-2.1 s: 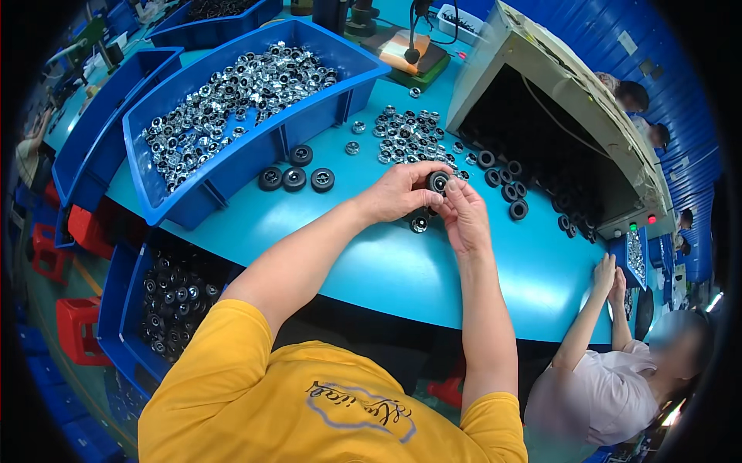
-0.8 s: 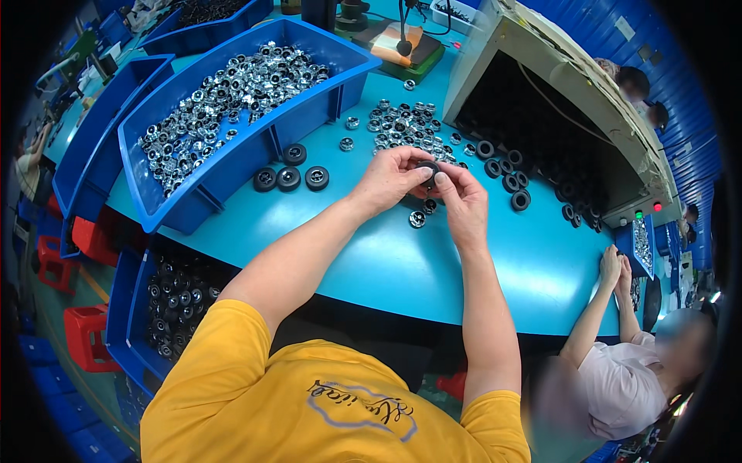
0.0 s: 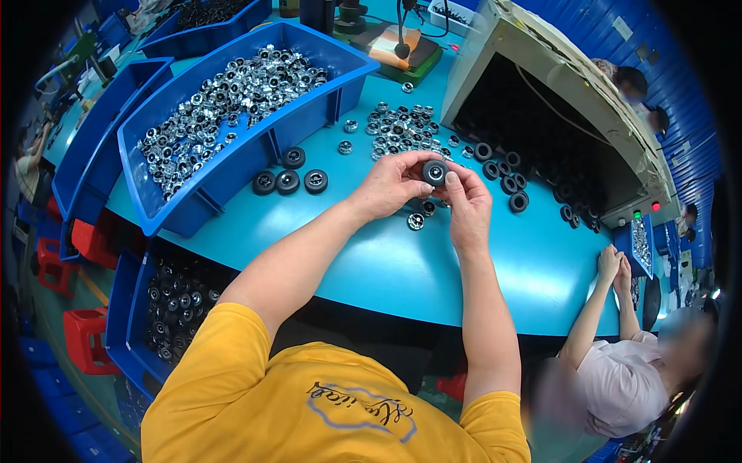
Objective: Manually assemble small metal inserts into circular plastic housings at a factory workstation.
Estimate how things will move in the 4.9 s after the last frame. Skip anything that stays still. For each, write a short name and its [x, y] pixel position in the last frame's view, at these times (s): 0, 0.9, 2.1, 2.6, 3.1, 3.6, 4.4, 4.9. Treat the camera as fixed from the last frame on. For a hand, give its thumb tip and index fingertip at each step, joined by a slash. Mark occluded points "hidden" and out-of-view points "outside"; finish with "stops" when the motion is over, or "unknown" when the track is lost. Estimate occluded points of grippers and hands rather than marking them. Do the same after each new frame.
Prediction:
black wheel with chrome hub: [435, 172] [436, 170] hidden [313, 154] stops
black ring tire: [490, 169] [490, 169] [493, 175] [433, 160] [428, 158] [432, 164] [418, 166] [415, 168]
left hand: [426, 190]/[441, 163] [430, 169]/[440, 166] [364, 136]/[364, 130] [428, 164]/[432, 175] [420, 159]/[427, 167] [424, 164]/[430, 173] [429, 182]/[414, 176] [422, 186]/[413, 167]
right hand: [451, 174]/[444, 165] [449, 173]/[444, 163] [491, 185]/[496, 175] [438, 177]/[439, 169] [462, 184]/[468, 171] [452, 191]/[459, 180] [458, 179]/[465, 171] [455, 181]/[463, 172]

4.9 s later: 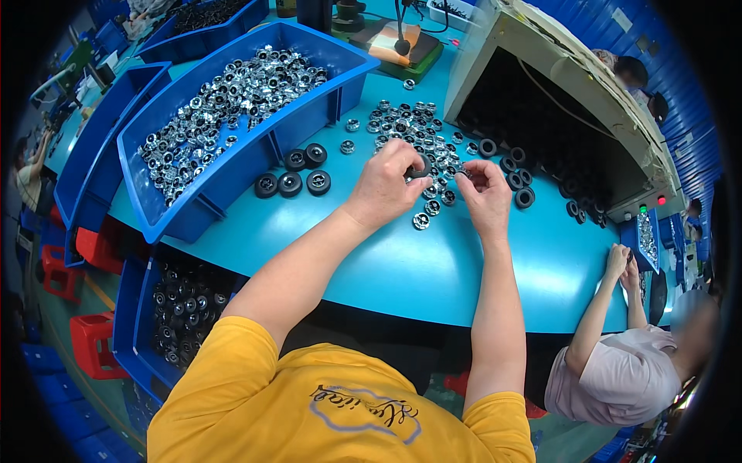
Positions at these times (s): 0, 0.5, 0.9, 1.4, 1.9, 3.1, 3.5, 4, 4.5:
black ring tire: [419, 167] [420, 166] [419, 164] [420, 165] [424, 170] [431, 172] [435, 173] [427, 169] [431, 174]
chrome hub insert: [460, 170] [461, 170] [457, 169] [455, 168] [443, 168] [438, 173] [438, 174] [427, 170] [434, 175]
left hand: [426, 184]/[416, 165] [429, 187]/[418, 141] [429, 186]/[428, 152] [429, 187]/[431, 154] [434, 189]/[434, 157] [439, 191]/[440, 159] [436, 183]/[444, 162] [432, 175]/[438, 159] [435, 182]/[442, 164]
right hand: [459, 178]/[467, 169] [461, 176]/[467, 165] [458, 177]/[462, 165] [452, 178]/[460, 162] [439, 182]/[447, 163] [433, 186]/[445, 170] [434, 187]/[448, 170] [431, 183]/[430, 168] [440, 174]/[431, 168]

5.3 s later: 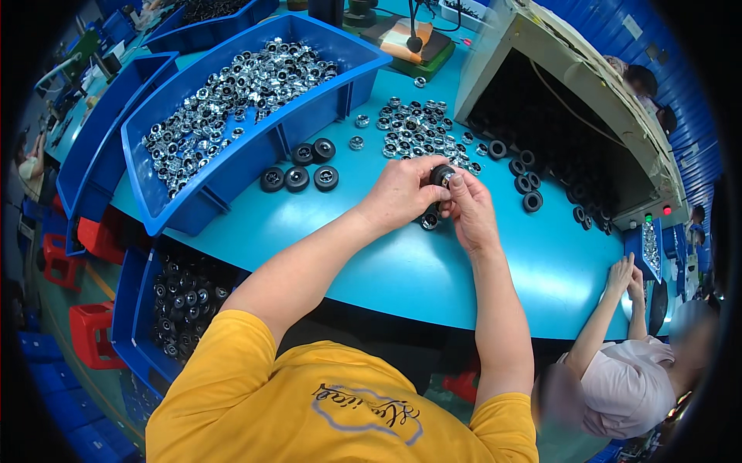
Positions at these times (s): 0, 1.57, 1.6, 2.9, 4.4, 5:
chrome hub insert: [448, 179] [453, 180] [453, 180] [447, 173] [449, 175] [433, 171]
left hand: [446, 196]/[451, 167] [445, 196]/[457, 166] [445, 197]/[458, 168] [446, 179]/[450, 160] [452, 197]/[453, 166] [447, 193]/[442, 162]
right hand: [454, 175]/[440, 171] [455, 176]/[448, 169] [454, 176]/[449, 170] [463, 173]/[450, 163] [460, 173]/[448, 169] [531, 197]/[545, 190]

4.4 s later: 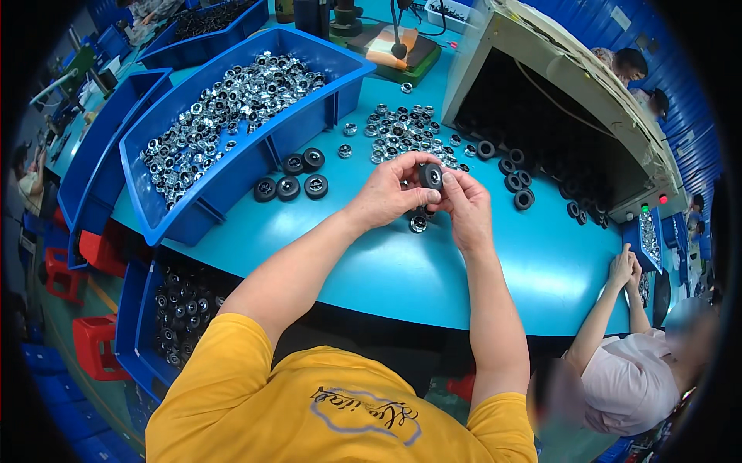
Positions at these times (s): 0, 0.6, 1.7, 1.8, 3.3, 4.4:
black ring tire: [430, 177] [419, 174] [407, 158] [406, 157] [377, 182] [305, 196]
chrome hub insert: [435, 177] [419, 174] [403, 157] [402, 156] [377, 182] [305, 195]
black ring tire: [523, 199] [524, 199] [485, 174] [485, 175] [480, 181] [415, 171]
left hand: [439, 198]/[439, 168] [433, 195]/[428, 165] [420, 173]/[416, 146] [416, 172]/[416, 147] [361, 174]/[390, 182] [409, 174]/[413, 178]
right hand: [447, 175]/[435, 171] [522, 196]/[536, 188] [482, 169]/[478, 158] [483, 171]/[479, 160] [479, 180]/[482, 172] [452, 193]/[457, 181]

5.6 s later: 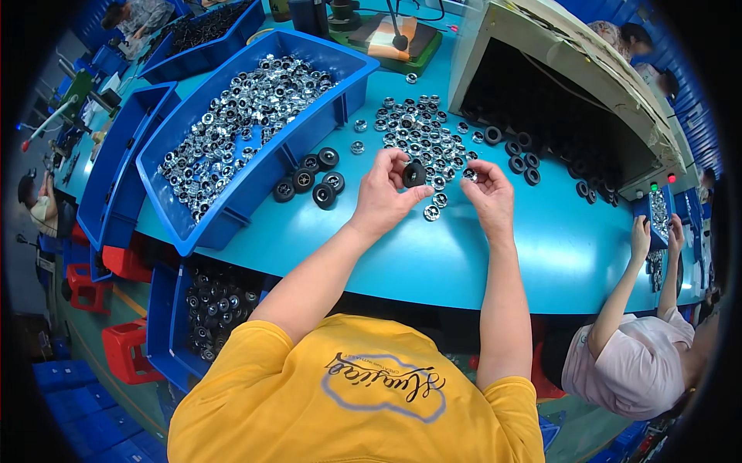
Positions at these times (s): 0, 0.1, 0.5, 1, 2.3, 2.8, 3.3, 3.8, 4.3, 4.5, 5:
black ring tire: [414, 175] [412, 176] [411, 175] [411, 175] [413, 169] [420, 174] [431, 179] [440, 186] stops
chrome hub insert: [470, 175] [469, 175] [466, 175] [465, 176] [466, 176] [466, 177] [450, 199] [459, 197] stops
left hand: [430, 190]/[412, 169] [431, 193]/[414, 168] [428, 193]/[413, 167] [421, 190]/[417, 163] [425, 190]/[421, 153] [423, 194]/[422, 159] [436, 201]/[435, 162] [436, 203]/[434, 194] [428, 194]/[427, 198] stops
right hand: [461, 182]/[467, 167] [461, 183]/[467, 167] [460, 184]/[462, 168] [459, 186]/[461, 168] [459, 186]/[462, 166] [458, 187]/[462, 166] [449, 178]/[442, 181] [443, 188]/[445, 196] [436, 197]/[441, 199] [437, 190]/[440, 192] [433, 202]/[441, 199]

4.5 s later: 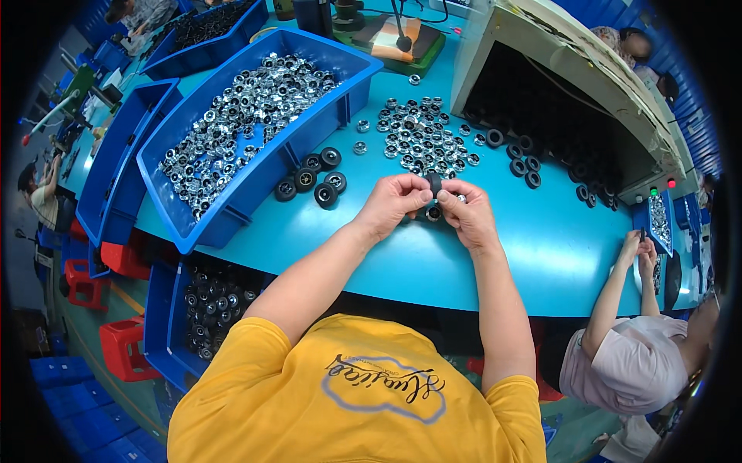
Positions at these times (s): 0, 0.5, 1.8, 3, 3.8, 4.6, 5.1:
chrome hub insert: [460, 199] [461, 200] [460, 199] [466, 195] hidden [472, 177] [447, 181]
left hand: [430, 194]/[429, 196] [433, 195]/[431, 197] [429, 192]/[427, 193] [424, 183]/[436, 190] [437, 203]/[430, 193] [415, 176]/[427, 177] [421, 182]/[431, 181]
right hand: [439, 192]/[442, 194] [434, 204]/[443, 201] [433, 198]/[440, 200] [451, 182]/[446, 182] [442, 189]/[438, 191] [467, 177]/[464, 161] [441, 195]/[450, 174]

